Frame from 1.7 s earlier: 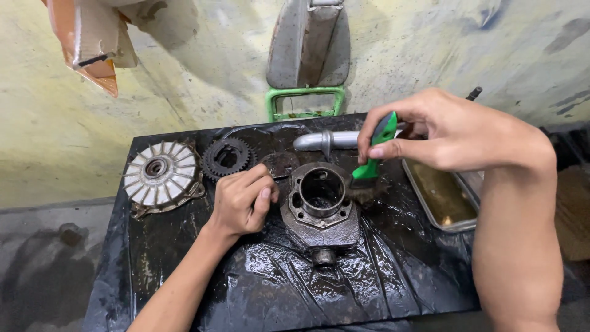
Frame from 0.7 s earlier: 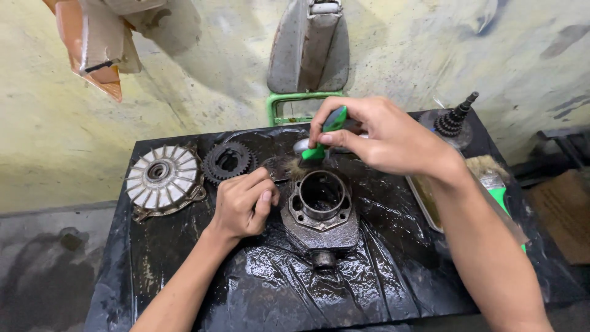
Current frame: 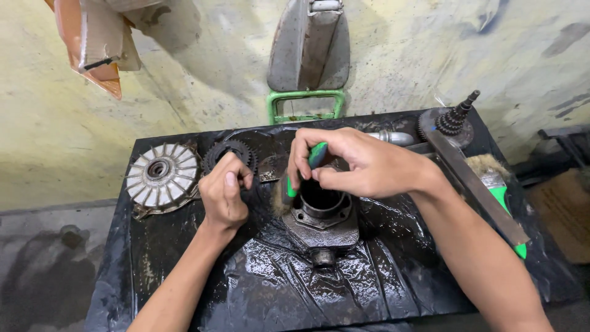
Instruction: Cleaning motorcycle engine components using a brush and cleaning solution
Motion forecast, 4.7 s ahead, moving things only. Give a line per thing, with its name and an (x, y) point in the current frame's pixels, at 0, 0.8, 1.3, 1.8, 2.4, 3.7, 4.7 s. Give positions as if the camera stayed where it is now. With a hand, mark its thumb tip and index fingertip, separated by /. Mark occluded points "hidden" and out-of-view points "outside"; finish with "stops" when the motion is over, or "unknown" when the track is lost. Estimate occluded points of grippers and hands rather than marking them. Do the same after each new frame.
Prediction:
green-handled brush with dirty wet bristles: (297, 177) (296, 164) (294, 170) (303, 187) (304, 198) (296, 207) (291, 207)
right hand: (314, 171)/(304, 174) (311, 176)/(304, 175) (308, 175)/(299, 175) (326, 189)/(317, 189) (316, 197)/(311, 199) (312, 211)/(318, 224) (323, 209)/(318, 226)

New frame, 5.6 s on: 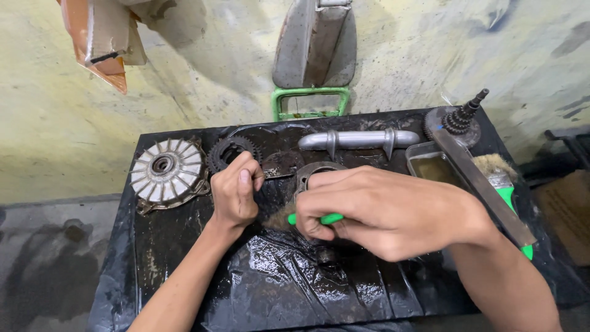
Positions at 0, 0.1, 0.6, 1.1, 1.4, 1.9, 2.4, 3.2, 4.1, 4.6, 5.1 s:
green-handled brush with dirty wet bristles: (302, 219) (302, 216) (294, 200) (334, 208) (326, 214) (307, 207) (325, 196) (304, 192) (303, 196) (306, 203) (300, 200)
right hand: (347, 219)/(332, 237) (345, 215)/(330, 235) (348, 216)/(321, 231) (321, 216)/(332, 224) (313, 223)/(322, 229) (308, 218)/(313, 221) (314, 210)/(315, 212) (291, 215)/(286, 203) (291, 221)/(288, 208) (293, 223)/(291, 212) (290, 207)/(291, 205)

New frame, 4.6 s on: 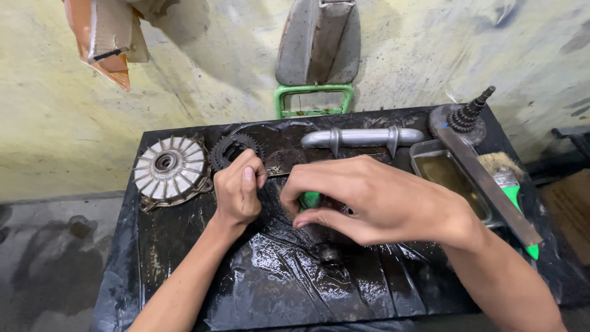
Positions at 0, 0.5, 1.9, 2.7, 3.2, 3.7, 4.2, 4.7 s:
green-handled brush with dirty wet bristles: (309, 200) (302, 197) (321, 213) (352, 208) (369, 190) (357, 187) (340, 203) (352, 205)
right hand: (295, 220)/(294, 209) (293, 204)/(294, 202) (321, 227)/(311, 224) (350, 218)/(339, 217) (359, 204)/(350, 199) (345, 202)/(337, 197) (331, 220)/(323, 216) (343, 219)/(335, 219)

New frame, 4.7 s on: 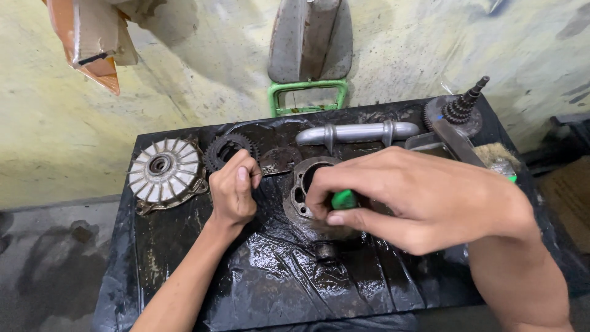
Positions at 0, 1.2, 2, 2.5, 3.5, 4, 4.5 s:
green-handled brush with dirty wet bristles: (341, 204) (373, 179) (382, 188) (387, 197) (384, 187) stops
right hand: (331, 218)/(325, 218) (356, 174)/(349, 175) (378, 185)/(357, 193) (388, 189)/(367, 199) (387, 184)/(368, 191) (390, 181)/(372, 190) (388, 182)/(373, 196)

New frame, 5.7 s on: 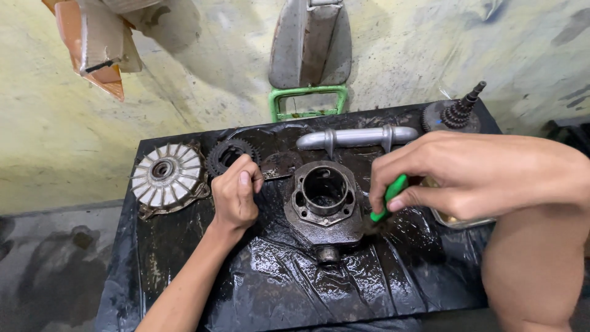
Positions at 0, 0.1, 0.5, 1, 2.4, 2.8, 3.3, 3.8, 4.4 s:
green-handled brush with dirty wet bristles: (384, 203) (382, 187) (375, 154) (382, 179) (375, 153) (386, 193) (390, 201) (388, 187) (388, 199)
right hand: (394, 198)/(381, 217) (389, 181)/(374, 195) (391, 152)/(375, 164) (387, 172)/(373, 185) (392, 152)/(374, 160) (393, 187)/(380, 201) (401, 192)/(388, 207) (399, 183)/(383, 198) (400, 197)/(387, 211)

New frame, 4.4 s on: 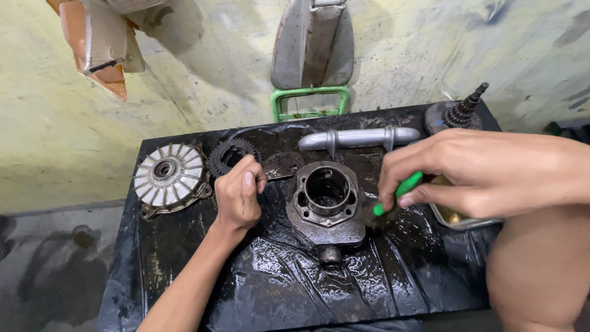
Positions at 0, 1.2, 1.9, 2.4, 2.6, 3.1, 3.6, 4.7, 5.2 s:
green-handled brush with dirty wet bristles: (390, 200) (379, 161) (394, 196) (393, 194) (391, 187) (392, 190) (390, 185) (386, 159) (385, 164)
right hand: (402, 198)/(389, 212) (394, 161)/(377, 169) (404, 193)/(392, 210) (405, 192)/(391, 208) (403, 180)/(386, 193) (404, 182)/(386, 194) (403, 180)/(386, 190) (402, 159)/(382, 168) (403, 164)/(381, 171)

